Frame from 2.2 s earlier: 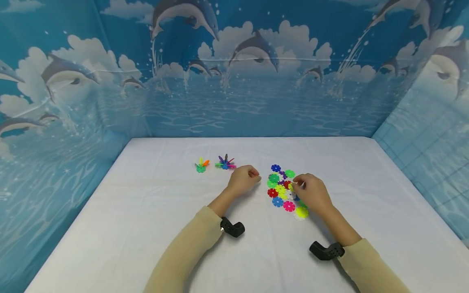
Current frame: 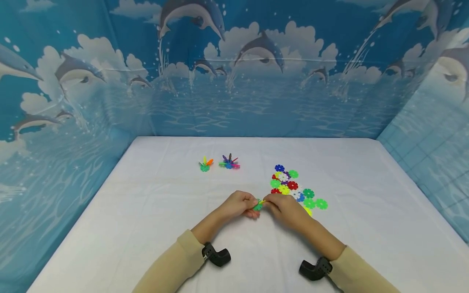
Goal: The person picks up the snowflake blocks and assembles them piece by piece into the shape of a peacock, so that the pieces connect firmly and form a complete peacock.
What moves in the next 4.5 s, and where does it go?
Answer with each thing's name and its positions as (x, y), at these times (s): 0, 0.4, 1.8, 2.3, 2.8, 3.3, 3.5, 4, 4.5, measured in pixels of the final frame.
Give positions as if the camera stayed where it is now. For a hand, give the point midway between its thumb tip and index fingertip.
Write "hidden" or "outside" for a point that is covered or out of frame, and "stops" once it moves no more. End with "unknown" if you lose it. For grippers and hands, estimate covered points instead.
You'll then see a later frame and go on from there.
green snowflake disc: (258, 206) (257, 198) (257, 196) (256, 199) (258, 200) (257, 195) (258, 196) (255, 194) (255, 194)
yellow snowflake disc: (262, 202) (264, 196) (259, 188) (259, 190) (261, 192) (258, 186) (258, 186) (252, 186) (251, 186)
white snowflake disc: (284, 177) (283, 177) (265, 192) (264, 195) (265, 197) (264, 190) (263, 191) (260, 187) (258, 186)
dark blue snowflake disc: (279, 168) (279, 168) (279, 168) (279, 168) (279, 168) (279, 168) (279, 168) (277, 166) (265, 188)
left hand: (266, 205) (265, 200) (264, 200) (264, 201) (264, 202) (264, 198) (264, 198) (262, 196) (261, 194)
right hand: (270, 205) (285, 180) (273, 192) (271, 196) (271, 198) (287, 169) (288, 166) (284, 167) (274, 189)

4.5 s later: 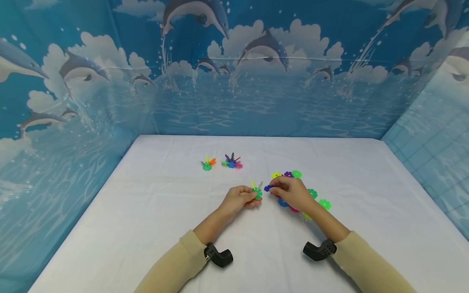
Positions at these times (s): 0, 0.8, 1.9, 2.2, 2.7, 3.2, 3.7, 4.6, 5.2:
green snowflake disc: (257, 194) (257, 195) (229, 175) (221, 170) stops
yellow snowflake disc: (254, 186) (253, 186) (225, 169) (216, 166) stops
white snowflake disc: (261, 186) (261, 187) (230, 169) (221, 163) stops
dark blue snowflake disc: (268, 188) (265, 192) (235, 172) (225, 165) stops
yellow snowflake disc: (276, 175) (276, 175) (276, 175) (276, 175) (276, 175) (276, 175) (277, 173) (263, 198) (264, 206)
light green snowflake disc: (296, 174) (296, 174) (296, 174) (296, 174) (296, 174) (296, 174) (301, 170) (272, 196) (268, 205)
left hand: (263, 194) (263, 194) (235, 176) (225, 170) (226, 175) (277, 175) (284, 175) (271, 199) (270, 206)
right hand: (277, 189) (272, 193) (283, 193) (299, 191) (318, 181) (305, 173) (306, 172) (278, 201) (275, 209)

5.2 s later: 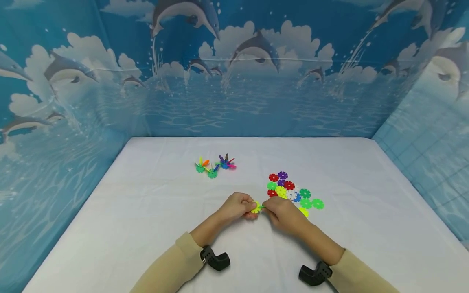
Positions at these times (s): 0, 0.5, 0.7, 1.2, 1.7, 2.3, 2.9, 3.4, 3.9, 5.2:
yellow snowflake disc: (256, 208) (256, 210) (257, 207) (256, 200) (256, 199) (257, 204) (256, 209) (258, 207) (257, 203) (258, 202)
light green snowflake disc: (262, 207) (260, 208) (265, 204) (262, 194) (260, 190) (262, 196) (261, 202) (260, 198) (258, 194) (257, 191)
green snowflake disc: (305, 193) (305, 193) (305, 193) (305, 193) (281, 192) (265, 202) (262, 206) (266, 202) (264, 197) (263, 194)
light green snowflake disc: (318, 203) (318, 203) (318, 203) (318, 203) (318, 203) (318, 203) (318, 203) (318, 203) (318, 203) (272, 201)
left hand: (264, 207) (264, 208) (265, 206) (263, 201) (262, 198) (264, 202) (263, 206) (266, 208) (266, 205) (265, 202)
right hand: (270, 210) (268, 211) (271, 206) (313, 194) (288, 195) (273, 206) (271, 210) (276, 202) (323, 202) (281, 205)

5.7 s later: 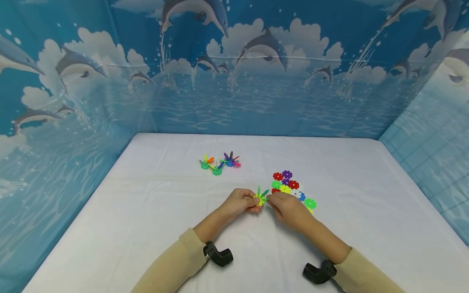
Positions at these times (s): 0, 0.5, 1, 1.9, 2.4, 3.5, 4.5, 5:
yellow snowflake disc: (259, 200) (259, 198) (236, 175) (233, 177) stops
light green snowflake disc: (259, 191) (258, 188) (234, 168) (227, 173) stops
green snowflake disc: (265, 193) (264, 190) (239, 169) (232, 170) stops
light green snowflake disc: (266, 199) (266, 196) (243, 173) (238, 173) stops
red snowflake disc: (278, 176) (278, 176) (278, 176) (278, 176) (278, 174) (258, 200) (259, 206) (257, 197)
purple snowflake disc: (287, 174) (287, 174) (287, 174) (287, 174) (287, 172) (268, 199) (265, 203) (264, 200)
left hand: (267, 202) (265, 197) (242, 175) (275, 180) (285, 175) (266, 203) (267, 207) (265, 197)
right hand: (275, 203) (273, 198) (296, 194) (298, 176) (296, 173) (274, 203) (272, 208) (273, 204)

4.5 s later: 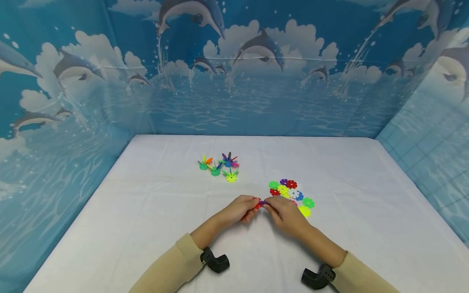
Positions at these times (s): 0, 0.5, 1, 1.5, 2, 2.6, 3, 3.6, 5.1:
red snowflake disc: (257, 205) (255, 197) (252, 194) (249, 192) (253, 196) (253, 201) (254, 204) (204, 180) (196, 180)
purple snowflake disc: (262, 203) (261, 200) (260, 192) (253, 185) (256, 187) (258, 195) (260, 197) (206, 173) (194, 173)
red snowflake disc: (291, 184) (291, 184) (290, 183) (289, 181) (263, 192) (259, 201) (259, 203) (210, 177) (200, 173)
left hand: (265, 206) (263, 197) (260, 195) (258, 194) (261, 197) (262, 201) (262, 202) (213, 184) (280, 181)
right hand: (270, 208) (271, 203) (300, 182) (295, 184) (270, 195) (267, 203) (267, 206) (291, 191) (291, 181)

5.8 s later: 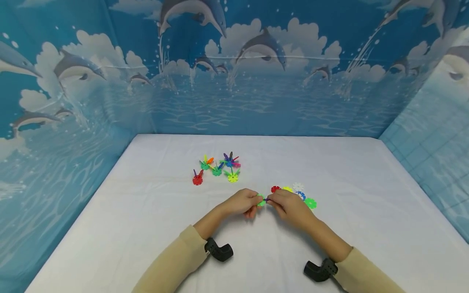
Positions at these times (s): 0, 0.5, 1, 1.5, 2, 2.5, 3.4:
purple snowflake disc: (267, 199) (265, 206) (264, 205) (267, 202) (267, 201) (266, 197) (257, 189)
white snowflake disc: (298, 186) (298, 186) (298, 186) (298, 186) (298, 186) (298, 186) (289, 186)
right hand: (275, 203) (273, 209) (272, 208) (275, 203) (275, 202) (278, 197) (293, 188)

